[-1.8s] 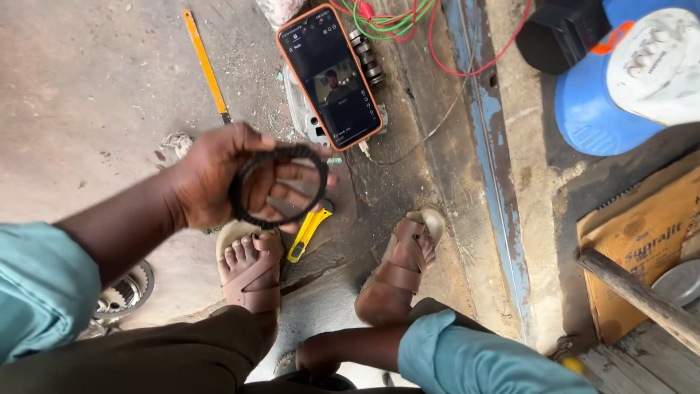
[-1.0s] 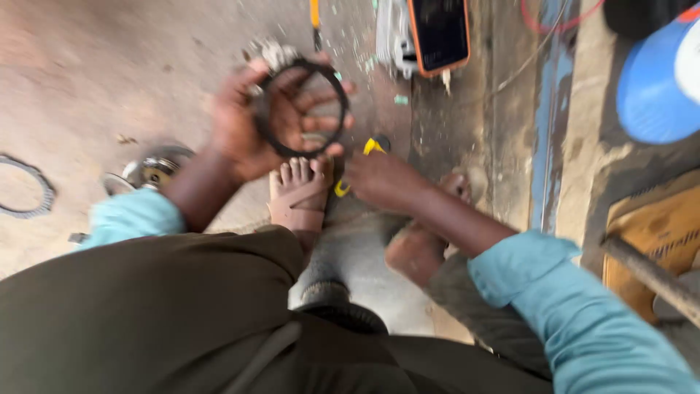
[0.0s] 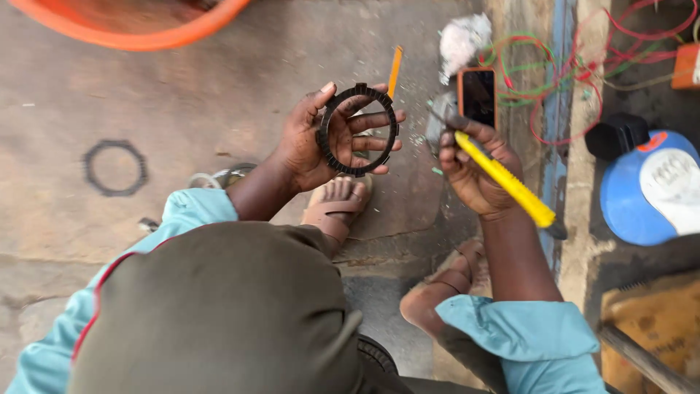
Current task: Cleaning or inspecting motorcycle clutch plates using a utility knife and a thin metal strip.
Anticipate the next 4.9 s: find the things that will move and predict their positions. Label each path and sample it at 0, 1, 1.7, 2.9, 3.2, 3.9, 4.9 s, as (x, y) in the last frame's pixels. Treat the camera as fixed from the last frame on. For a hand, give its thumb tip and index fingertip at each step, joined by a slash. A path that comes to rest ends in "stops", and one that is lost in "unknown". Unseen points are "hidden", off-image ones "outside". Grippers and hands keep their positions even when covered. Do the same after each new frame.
black clutch friction plate: (358, 130) (385, 112) (380, 114) (377, 116) (376, 122) (379, 112) (381, 132)
yellow utility knife: (501, 175) (373, 207) (376, 202) (375, 213) (376, 212) (374, 206) (434, 147)
left hand: (327, 83)/(387, 88) (360, 91)/(403, 86) (352, 98)/(393, 87) (347, 92)/(388, 80) (350, 95)/(386, 86) (349, 91)/(390, 83) (356, 105)/(395, 98)
right hand: (464, 150)/(454, 123) (361, 154)/(362, 145) (358, 146)/(361, 136) (356, 157)/(359, 147) (358, 153)/(360, 146) (360, 146)/(361, 134) (377, 133)/(374, 132)

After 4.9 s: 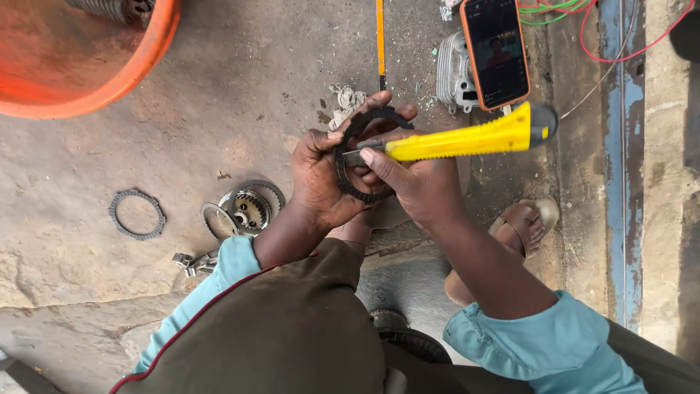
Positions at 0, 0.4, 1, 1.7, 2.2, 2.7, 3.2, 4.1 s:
right hand: (370, 153)/(369, 149) (360, 163)/(363, 154) (373, 154)/(372, 148) (370, 162)/(370, 155) (375, 158)/(373, 153) (378, 152)/(374, 145) (371, 158)/(369, 154) (372, 157)/(371, 150)

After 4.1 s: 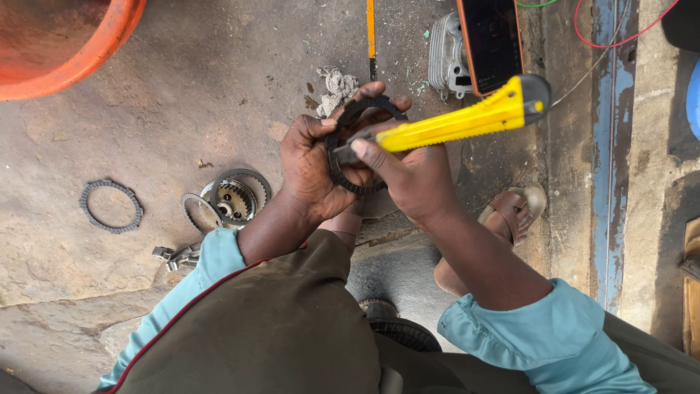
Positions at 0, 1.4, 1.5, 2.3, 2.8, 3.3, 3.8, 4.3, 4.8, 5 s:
yellow utility knife: (448, 126) (402, 189) (399, 157) (387, 173) (384, 166) (395, 157) (387, 153) (389, 159) stops
left hand: (323, 122)/(379, 87) (319, 115)/(374, 87) (320, 110)/(373, 88) (315, 116)/(373, 81) (317, 111)/(377, 81) (315, 82)/(390, 74) (303, 85)/(394, 104) (300, 92)/(387, 109) (320, 103)/(389, 107) (327, 113)/(391, 99)
right hand: (362, 146)/(360, 138) (374, 153)/(366, 118) (368, 152)/(356, 135) (340, 162)/(333, 145) (343, 167)/(341, 150) (356, 145)/(355, 133) (352, 136)/(354, 120) (352, 147)/(351, 138) (356, 146)/(358, 130) (350, 150)/(351, 137)

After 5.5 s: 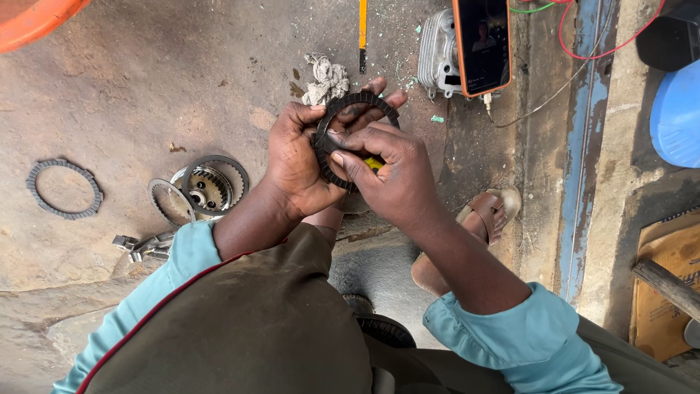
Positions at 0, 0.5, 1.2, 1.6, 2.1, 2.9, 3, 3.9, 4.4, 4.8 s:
yellow utility knife: (375, 165) (377, 164) (386, 159) (378, 153) (385, 149) (367, 173) (371, 169) (387, 182) (388, 183) (383, 178)
left hand: (315, 102)/(384, 83) (319, 104)/(386, 85) (332, 102)/(392, 96) (302, 80)/(386, 88) (308, 78)/(386, 87) (294, 73)/(384, 93) (292, 75)/(383, 94) (299, 79)/(383, 103) (300, 76)/(387, 99) (330, 88)/(394, 96)
right hand: (337, 157)/(339, 146) (338, 156)/(340, 142) (353, 141)/(355, 124) (344, 135)/(350, 118) (347, 135)/(353, 118) (340, 153)/(346, 148) (341, 149)/(346, 146) (368, 120)/(380, 121) (365, 128)/(376, 125) (360, 137)/(359, 110)

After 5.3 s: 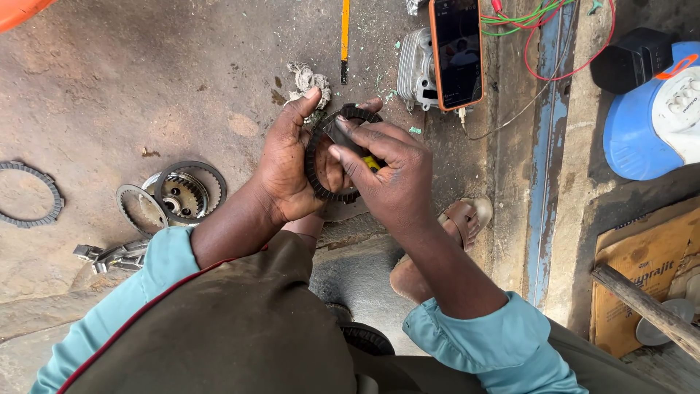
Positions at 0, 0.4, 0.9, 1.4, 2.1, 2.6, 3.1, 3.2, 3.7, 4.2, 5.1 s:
left hand: (310, 88)/(376, 107) (318, 101)/(371, 114) (323, 108)/(382, 111) (317, 109)/(377, 112) (318, 108)/(377, 110) (321, 113)/(376, 117) (321, 106)/(381, 106) (319, 111)/(377, 112) (318, 113)/(372, 113) (317, 110)/(371, 108) (316, 107)/(371, 106)
right hand: (336, 148)/(343, 121) (336, 150)/(341, 126) (337, 149)/(342, 131) (336, 147)/(341, 124) (331, 149)/(338, 134) (320, 160)/(325, 141) (334, 149)/(342, 132) (337, 148)/(343, 128) stops

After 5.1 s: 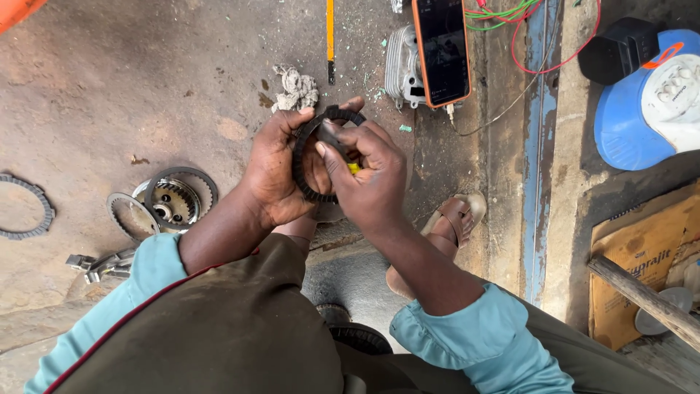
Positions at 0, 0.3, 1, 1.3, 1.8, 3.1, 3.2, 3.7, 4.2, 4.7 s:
right hand: (323, 147)/(327, 134) (327, 150)/(340, 143) (327, 137)/(334, 133) (318, 142)/(328, 135) (317, 147)/(326, 136) (338, 139)/(345, 121) (338, 139)/(345, 118) (335, 138)/(339, 121) (336, 141)/(341, 124) (339, 137)/(348, 118)

